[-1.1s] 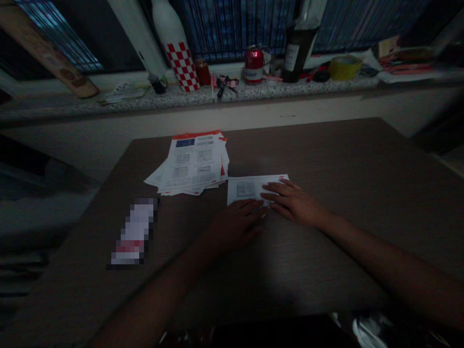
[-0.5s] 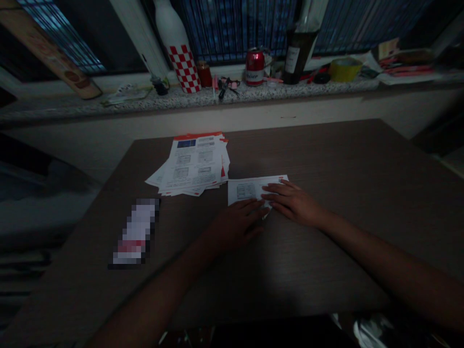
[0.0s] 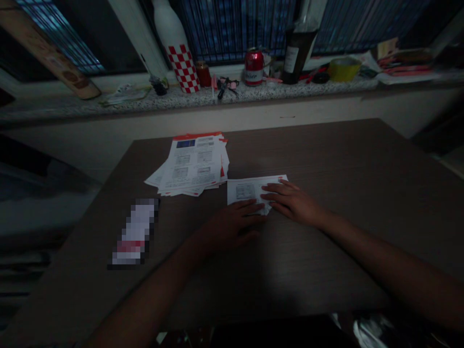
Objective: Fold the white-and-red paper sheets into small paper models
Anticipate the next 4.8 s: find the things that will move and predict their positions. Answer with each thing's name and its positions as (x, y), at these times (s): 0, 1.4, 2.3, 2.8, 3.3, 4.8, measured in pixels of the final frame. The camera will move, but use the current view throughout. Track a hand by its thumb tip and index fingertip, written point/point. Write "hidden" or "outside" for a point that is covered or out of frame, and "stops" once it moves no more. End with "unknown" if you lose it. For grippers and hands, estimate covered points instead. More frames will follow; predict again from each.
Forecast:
left hand: (258, 235)/(269, 220) (262, 230)/(267, 211) (263, 237)/(268, 217) (268, 242)/(272, 217) (268, 242)/(271, 218) (265, 238)/(270, 219)
right hand: (273, 205)/(261, 198) (283, 231)/(267, 212) (282, 226)/(267, 210) (275, 210)/(274, 210) (276, 197)/(277, 199) (285, 227)/(268, 211)

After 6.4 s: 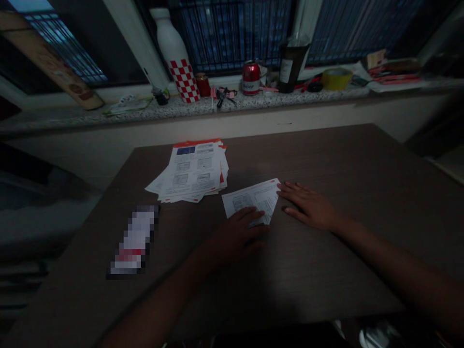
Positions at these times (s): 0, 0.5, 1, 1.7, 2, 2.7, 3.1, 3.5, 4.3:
left hand: (263, 245)/(269, 230) (261, 244)/(270, 225) (262, 241)/(268, 223) (260, 240)/(268, 225) (259, 240)/(267, 229) (249, 231)/(253, 220) (250, 230)/(254, 219) (248, 227)/(254, 218) (242, 216)/(243, 204)
right hand: (286, 211)/(276, 192) (286, 211)/(275, 197) (285, 217)/(274, 201) (282, 229)/(268, 213) (278, 231)/(265, 215) (268, 225)/(265, 216) (266, 225)/(264, 215) (267, 221)/(264, 214) (274, 231)/(263, 218)

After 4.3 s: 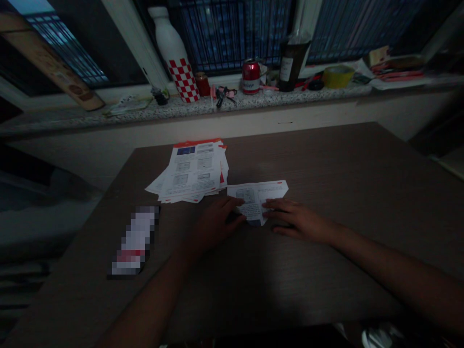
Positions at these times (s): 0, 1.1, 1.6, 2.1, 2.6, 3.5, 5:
left hand: (242, 217)/(244, 204) (253, 203)/(253, 194) (255, 211)/(256, 206) (251, 234)/(260, 216) (258, 241)/(268, 221) (261, 242)/(268, 217) (263, 228)/(267, 209)
right hand: (275, 231)/(264, 218) (275, 231)/(261, 220) (274, 232)/(260, 222) (274, 228)/(260, 208) (273, 217)/(264, 202) stops

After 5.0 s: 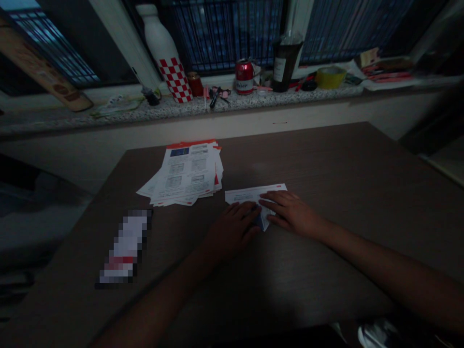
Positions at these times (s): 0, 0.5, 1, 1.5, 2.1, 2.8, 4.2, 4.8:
left hand: (258, 230)/(262, 210) (258, 227)/(263, 210) (257, 224)/(261, 210) (256, 223)/(260, 208) (255, 225)/(258, 209) (254, 229)/(257, 210) (262, 255)/(268, 234) (264, 259)/(268, 234)

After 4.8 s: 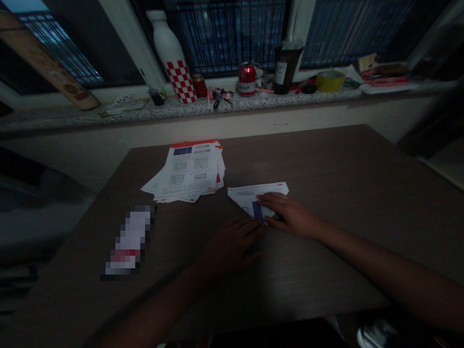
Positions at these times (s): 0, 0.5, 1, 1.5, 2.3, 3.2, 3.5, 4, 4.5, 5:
left hand: (264, 255)/(268, 231) (256, 245)/(262, 224) (256, 244)/(260, 223) (252, 239)/(258, 221) (243, 228)/(248, 213) (238, 222)/(243, 208) (238, 221)/(245, 210) (239, 224)/(246, 211) (258, 230)/(264, 217) (262, 233)/(266, 214)
right hand: (266, 221)/(255, 204) (265, 224)/(254, 203) (264, 226)/(254, 203) (264, 226)/(254, 203) (264, 226)/(255, 202) (264, 226)/(254, 202) (265, 221)/(254, 203) (264, 220)/(254, 204) (265, 220)/(255, 203) (269, 211)/(267, 199)

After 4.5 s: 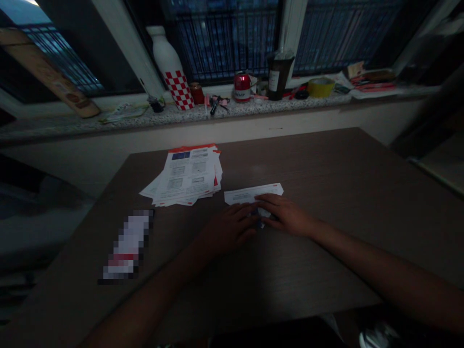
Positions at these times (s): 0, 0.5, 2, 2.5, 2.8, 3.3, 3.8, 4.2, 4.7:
left hand: (255, 232)/(262, 219) (259, 235)/(264, 216) (264, 241)/(269, 222) (264, 239)/(269, 219) (263, 236)/(268, 215) (261, 235)/(262, 219) (260, 233)/(264, 214) (258, 230)/(262, 211) (256, 217)/(256, 202)
right hand: (262, 222)/(253, 205) (266, 213)/(264, 201) (269, 182)/(271, 182) (272, 196)/(264, 186) (272, 194)/(264, 185) (272, 194)/(267, 187) (269, 198)/(263, 189) (275, 201)/(271, 195) (275, 221)/(266, 216)

